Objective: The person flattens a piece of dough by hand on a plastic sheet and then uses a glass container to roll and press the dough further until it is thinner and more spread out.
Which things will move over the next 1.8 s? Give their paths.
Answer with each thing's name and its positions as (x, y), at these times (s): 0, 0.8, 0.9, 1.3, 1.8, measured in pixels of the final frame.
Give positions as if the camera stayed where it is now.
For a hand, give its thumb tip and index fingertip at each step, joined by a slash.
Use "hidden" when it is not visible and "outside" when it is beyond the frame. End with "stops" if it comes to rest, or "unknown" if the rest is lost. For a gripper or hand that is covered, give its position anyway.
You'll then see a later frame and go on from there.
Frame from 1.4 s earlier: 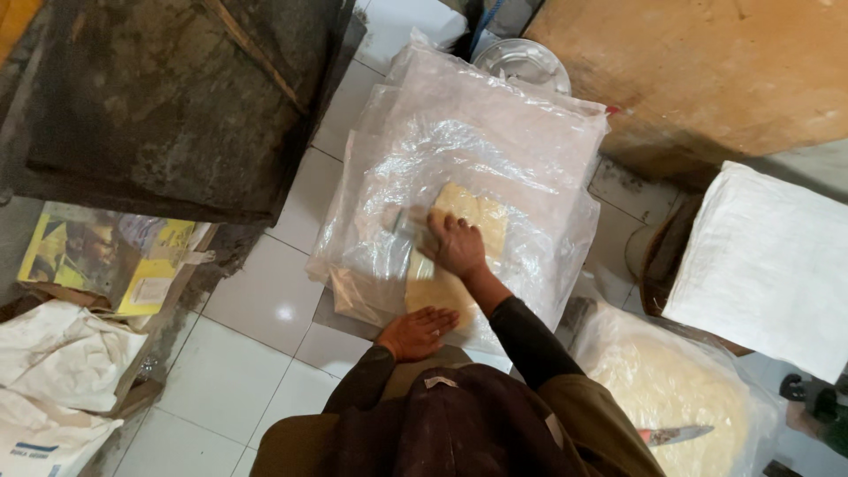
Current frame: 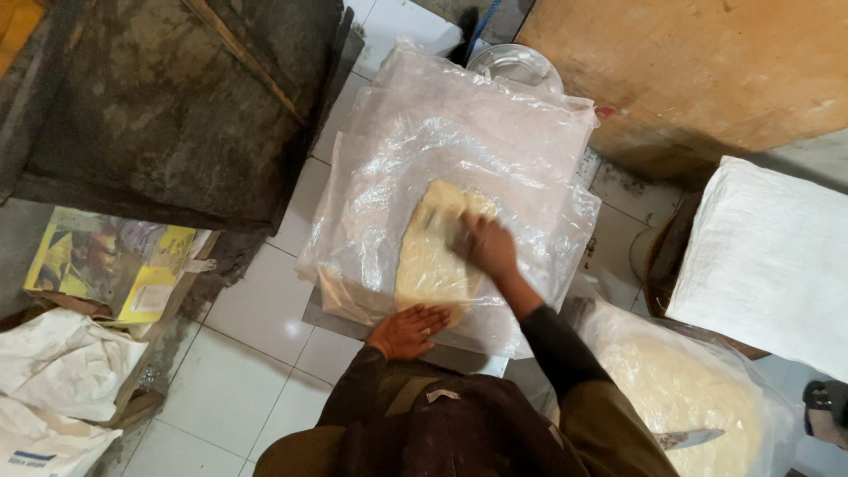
clear glass jar: (452, 227) (435, 268) (445, 285) (442, 243) (438, 314)
left hand: (433, 344)/(448, 316) (431, 341)/(447, 314) (433, 339)/(446, 314) (399, 294)/(397, 273) (396, 289)/(397, 270)
right hand: (447, 246)/(464, 216) (446, 283)/(455, 248) (450, 303)/(460, 266) (443, 267)/(457, 232) (447, 330)/(453, 292)

